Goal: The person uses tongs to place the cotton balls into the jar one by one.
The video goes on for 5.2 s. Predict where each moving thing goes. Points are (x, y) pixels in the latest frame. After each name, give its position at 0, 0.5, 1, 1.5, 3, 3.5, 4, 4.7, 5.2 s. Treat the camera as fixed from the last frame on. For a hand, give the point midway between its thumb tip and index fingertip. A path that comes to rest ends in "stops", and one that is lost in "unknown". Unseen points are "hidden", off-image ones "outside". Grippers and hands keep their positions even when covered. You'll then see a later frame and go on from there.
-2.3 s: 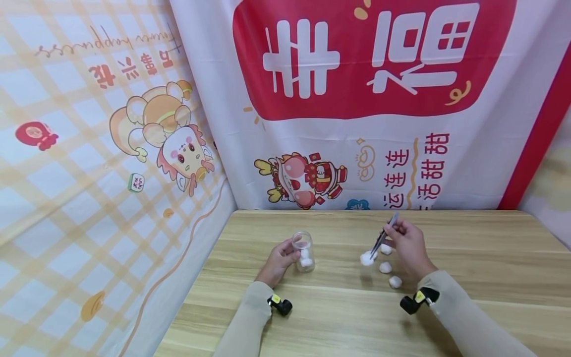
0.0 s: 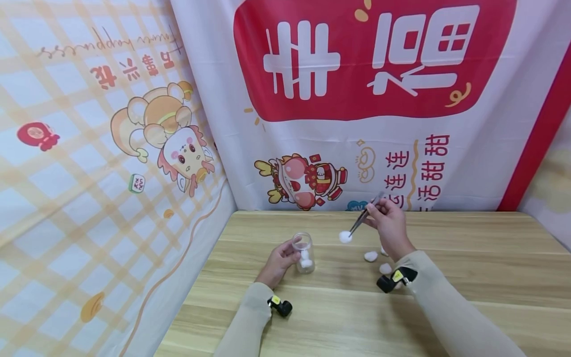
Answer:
metal tweezers: (365, 214) (360, 211) (356, 208) (350, 208) (332, 211) (327, 212) (324, 213) (320, 216) (314, 222)
white cotton ball: (345, 237) (341, 233) (336, 230) (330, 231) (313, 232) (307, 234) (303, 236) (301, 240) (300, 244)
right hand: (364, 203) (360, 198) (355, 197) (349, 198) (332, 201) (327, 202) (323, 205) (319, 208) (311, 213)

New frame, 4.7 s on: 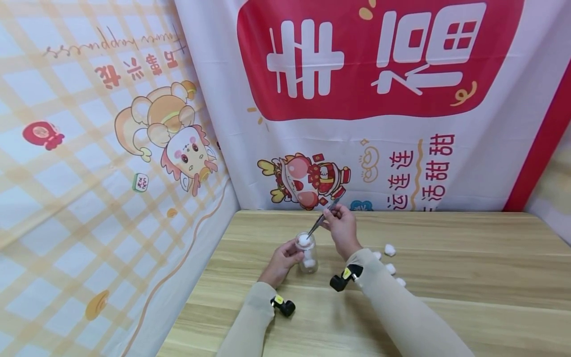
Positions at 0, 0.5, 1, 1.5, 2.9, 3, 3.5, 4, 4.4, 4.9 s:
metal tweezers: (323, 216) (317, 222) (315, 225) (319, 221) (337, 226) (338, 226) (349, 228) (357, 231) (364, 230) (372, 229)
white cotton ball: (304, 240) (303, 244) (305, 251) hidden hidden hidden hidden hidden hidden hidden
right hand: (322, 208) (314, 213) (312, 215) (320, 209) (339, 212) (341, 212) (350, 216) (358, 218) (365, 219) (373, 218)

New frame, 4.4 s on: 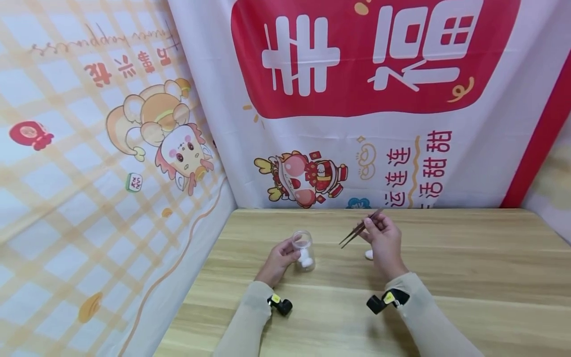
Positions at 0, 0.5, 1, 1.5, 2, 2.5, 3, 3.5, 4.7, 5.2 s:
metal tweezers: (361, 228) (369, 227) (375, 227) (383, 226) (386, 228) (391, 231) (392, 233) stops
right hand: (362, 216) (370, 216) (376, 216) (384, 216) (387, 218) (390, 221) (391, 224) (387, 225) (390, 231) (392, 229)

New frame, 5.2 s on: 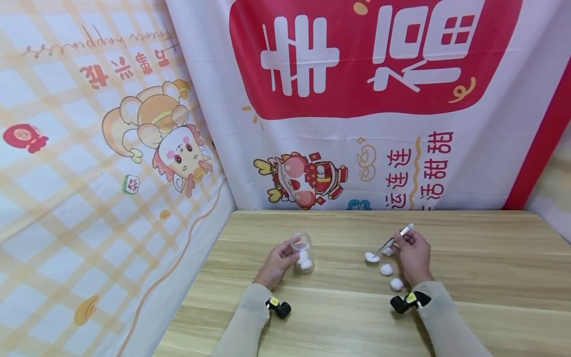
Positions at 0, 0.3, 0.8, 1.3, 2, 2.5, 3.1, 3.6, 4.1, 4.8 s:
metal tweezers: (393, 240) (395, 238) (396, 233) (396, 227) (394, 219) (393, 215) (392, 213) (386, 212) (381, 212) (373, 211)
white cotton ball: (372, 258) (372, 255) (373, 251) (374, 244) (370, 237) (369, 234) (368, 231) (363, 230) (358, 230) (350, 229)
right hand: (392, 232) (393, 231) (395, 226) (395, 219) (392, 211) (392, 205) (391, 203) (385, 202) (381, 202) (372, 201)

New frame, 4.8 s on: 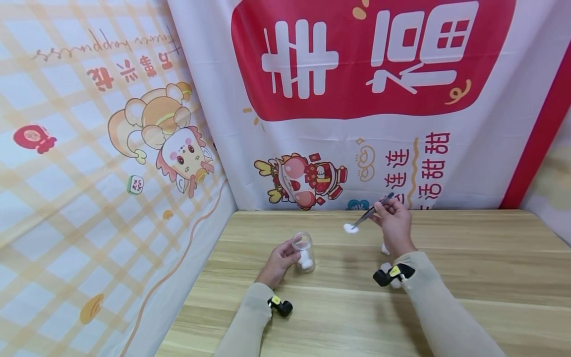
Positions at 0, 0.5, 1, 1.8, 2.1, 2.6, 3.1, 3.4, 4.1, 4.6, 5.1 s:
metal tweezers: (372, 210) (365, 210) (360, 212) (348, 213) (344, 214) (339, 215) (334, 215) (330, 215) (322, 218) stops
white cotton ball: (351, 228) (344, 229) (339, 230) (328, 232) (324, 233) (319, 234) (314, 234) (311, 235) (304, 238) (301, 241) (302, 246)
right hand: (371, 200) (365, 200) (359, 202) (347, 204) (344, 205) (339, 205) (334, 205) (331, 205) (323, 207) stops

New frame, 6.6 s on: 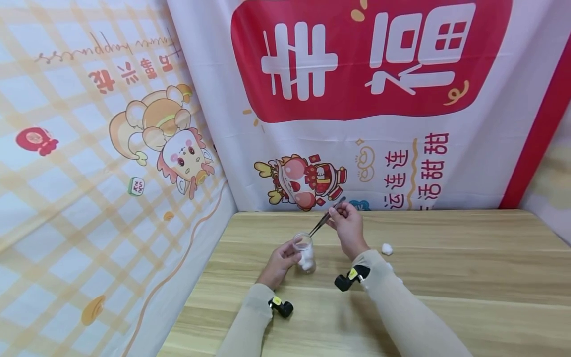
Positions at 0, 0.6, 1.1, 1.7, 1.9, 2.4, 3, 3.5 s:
metal tweezers: (327, 216) (334, 216) (344, 218) (353, 221) (355, 221) (359, 225) (368, 228) (376, 230)
right hand: (327, 207) (335, 205) (344, 209) (352, 212) (354, 212) (359, 214) (366, 216) (373, 218)

